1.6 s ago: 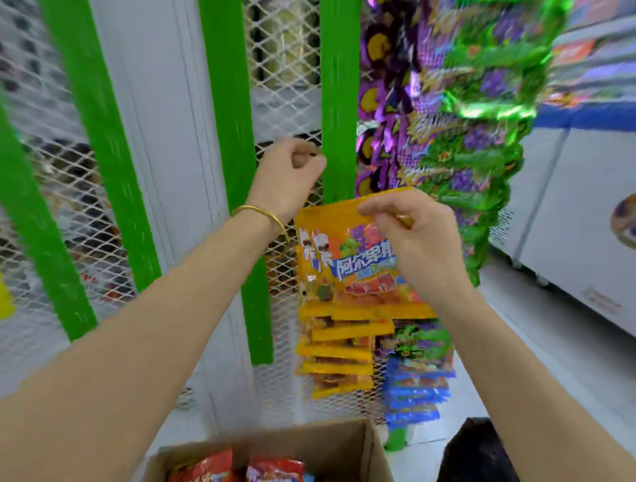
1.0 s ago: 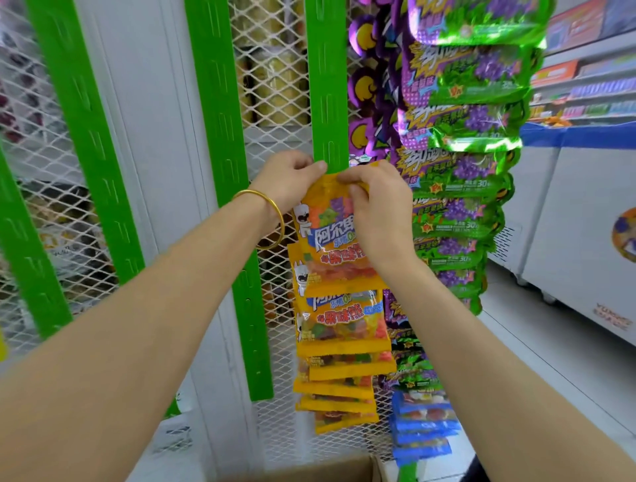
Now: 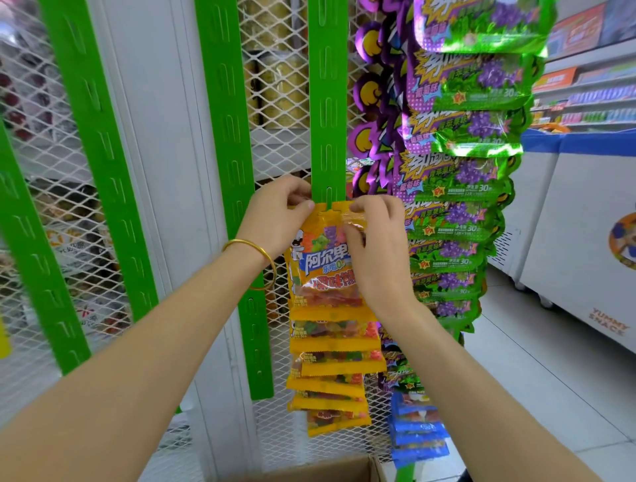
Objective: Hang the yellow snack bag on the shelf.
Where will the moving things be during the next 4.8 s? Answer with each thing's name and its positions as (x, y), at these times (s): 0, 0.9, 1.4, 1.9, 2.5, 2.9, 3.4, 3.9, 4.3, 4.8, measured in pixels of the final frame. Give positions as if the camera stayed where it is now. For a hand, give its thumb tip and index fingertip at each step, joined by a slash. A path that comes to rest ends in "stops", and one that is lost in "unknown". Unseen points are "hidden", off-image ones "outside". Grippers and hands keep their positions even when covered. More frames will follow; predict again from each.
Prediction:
yellow snack bag: (333, 261) (338, 299) stops
yellow snack bag: hidden outside outside (297, 371) (334, 203) (334, 214) (330, 229) (330, 263) stops
left hand: (310, 201)/(315, 190) (166, 474)/(175, 459) outside (277, 294)/(280, 291) (332, 114)/(317, 147) (333, 123)/(314, 153) (314, 159)/(313, 135) (210, 411)/(216, 392) (161, 472)/(171, 452) outside
right hand: (350, 223)/(351, 205) outside outside (305, 324)/(305, 321) (347, 129)/(347, 128) (347, 139)/(351, 143) (347, 178)/(356, 149) (249, 447)/(244, 429) outside outside

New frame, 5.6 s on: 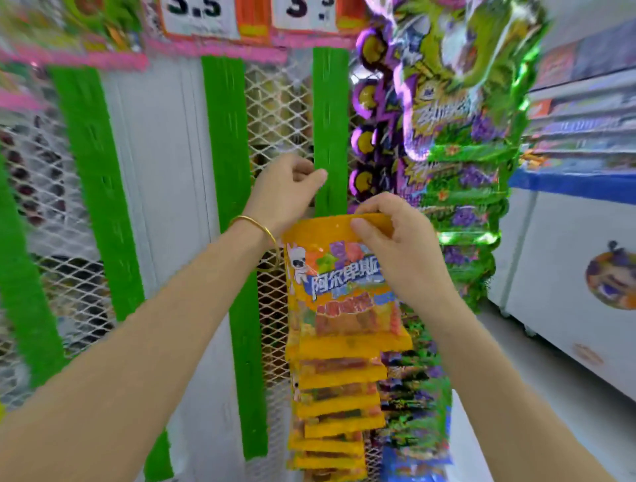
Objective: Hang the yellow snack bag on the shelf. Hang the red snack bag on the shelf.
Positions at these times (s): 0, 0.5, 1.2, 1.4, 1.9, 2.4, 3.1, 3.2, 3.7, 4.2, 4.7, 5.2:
yellow snack bag: (341, 278) (332, 244) (328, 270) (326, 320) stops
left hand: (324, 169)/(319, 177) (333, 173)/(319, 189) (305, 202)/(309, 186) (274, 251)/(273, 227) outside outside outside outside (230, 423)/(232, 408) (238, 431)/(243, 416) (246, 432)/(236, 445) (244, 434)/(233, 452)
right hand: (351, 221)/(352, 223) (346, 173)/(353, 174) (351, 229)/(352, 197) (338, 272)/(335, 253) outside outside outside/(263, 480) outside (269, 478)/(259, 460) outside/(256, 450) (271, 478)/(255, 462) outside/(252, 452)

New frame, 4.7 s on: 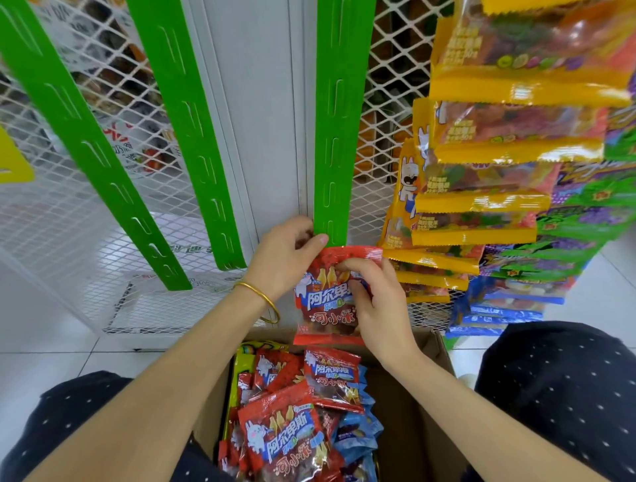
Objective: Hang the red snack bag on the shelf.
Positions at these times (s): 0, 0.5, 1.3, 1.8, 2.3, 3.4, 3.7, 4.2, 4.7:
red snack bag: (333, 296) (326, 303) (305, 312) stops
red snack bag: (285, 435) (285, 435) (285, 435) (291, 452) (298, 429) (307, 296) (313, 304) (315, 298) (315, 298)
left hand: (327, 233)/(314, 245) (324, 233)/(309, 251) (311, 244)/(311, 250) (294, 252)/(295, 227) (326, 228)/(323, 208) (330, 208)/(317, 243) (329, 229)/(319, 254) (283, 253)/(280, 218) (279, 298)/(275, 300)
right hand: (354, 282)/(338, 264) (348, 285)/(334, 254) (356, 326)/(359, 296) (292, 411)/(295, 373) (306, 383)/(311, 377) (352, 245)/(341, 232) (350, 262)/(345, 251) (337, 368)/(343, 347) (321, 395)/(321, 376)

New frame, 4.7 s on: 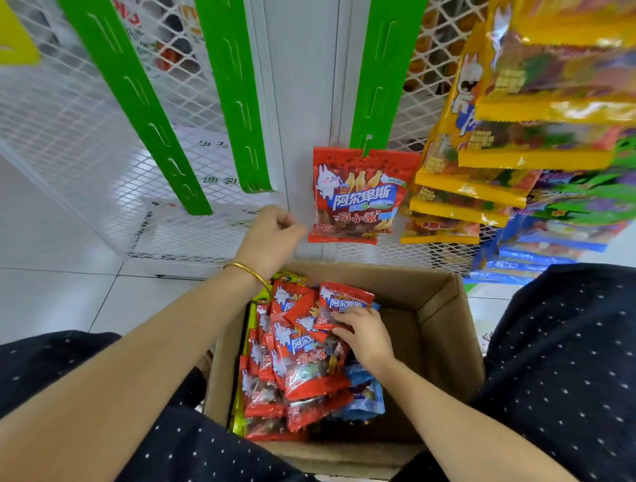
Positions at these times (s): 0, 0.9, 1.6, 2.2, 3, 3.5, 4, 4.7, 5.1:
red snack bag: (343, 306) (342, 309) (389, 183) (371, 154) (356, 193) stops
red snack bag: (306, 315) (306, 315) (306, 315) (306, 315) (306, 315) (313, 316) (319, 307) (351, 291) (357, 278)
left hand: (302, 224)/(298, 225) (335, 297)/(338, 290) (364, 73)/(358, 58) (381, 61)/(361, 114) (311, 144)/(304, 97) (290, 204)/(293, 186) (311, 265)/(286, 288) (334, 273)/(341, 271) (341, 250)/(345, 247)
right hand: (336, 324)/(336, 308) (374, 289)/(372, 279) (413, 165)/(398, 127) (406, 135)/(400, 89) (389, 252)/(389, 220) (310, 348)/(333, 298) (329, 302)/(327, 299) (350, 313)/(366, 260) (363, 292)/(374, 251)

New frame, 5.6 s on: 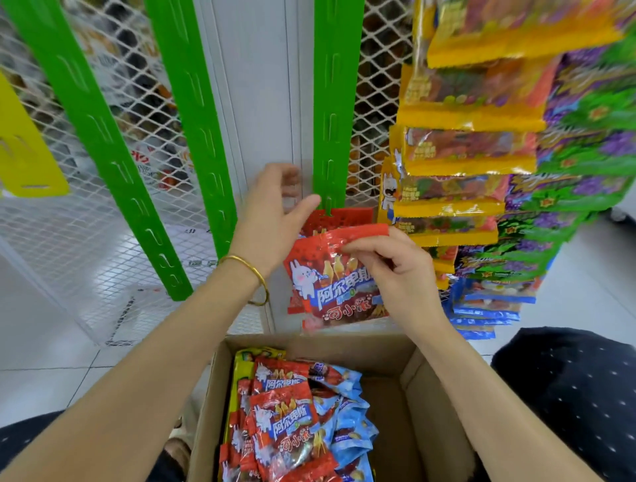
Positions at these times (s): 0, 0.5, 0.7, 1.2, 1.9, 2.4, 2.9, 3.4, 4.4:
red snack bag: (336, 276) (331, 221) (331, 213) (320, 233) (320, 229) (322, 229) (319, 271) stops
red snack bag: (289, 430) (289, 430) (289, 430) (289, 430) (289, 430) (289, 430) (289, 430) (273, 442) (307, 370)
left hand: (316, 193)/(302, 170) (338, 140)/(321, 173) (339, 139)/(328, 177) (331, 141)/(305, 179) (330, 139)/(317, 172) (305, 192)/(302, 155) (268, 295)/(275, 277) (262, 313)/(273, 303) (296, 332)/(296, 325)
right hand: (361, 250)/(344, 244) (364, 189)/(347, 166) (363, 181)/(347, 158) (355, 199)/(343, 176) (353, 195)/(340, 168) (351, 236)/(348, 196) (308, 386)/(315, 369) (284, 417)/(311, 400) (324, 353)/(328, 339)

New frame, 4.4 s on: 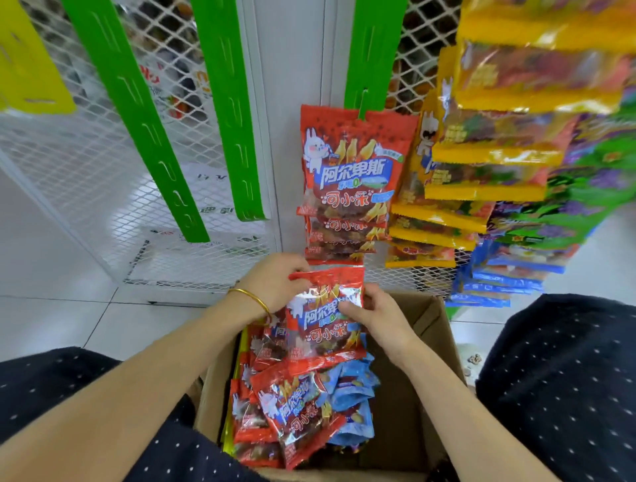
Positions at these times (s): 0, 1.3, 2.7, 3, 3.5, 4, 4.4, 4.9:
red snack bag: (325, 313) (369, 94) (359, 126) (349, 133) stops
red snack bag: (296, 407) (296, 407) (296, 407) (296, 407) (298, 406) (313, 340) (378, 249) hidden
left hand: (310, 281)/(310, 275) outside/(344, 11) (335, 75)/(337, 23) (290, 204)/(292, 169) (256, 250)/(263, 228) (304, 297)/(303, 288) (329, 206)/(336, 203) outside
right hand: (337, 304)/(342, 291) (403, 74)/(400, 24) (404, 149)/(408, 108) (356, 278)/(345, 258) (295, 358)/(310, 348) (327, 316)/(331, 316) (384, 215)/(412, 184) outside

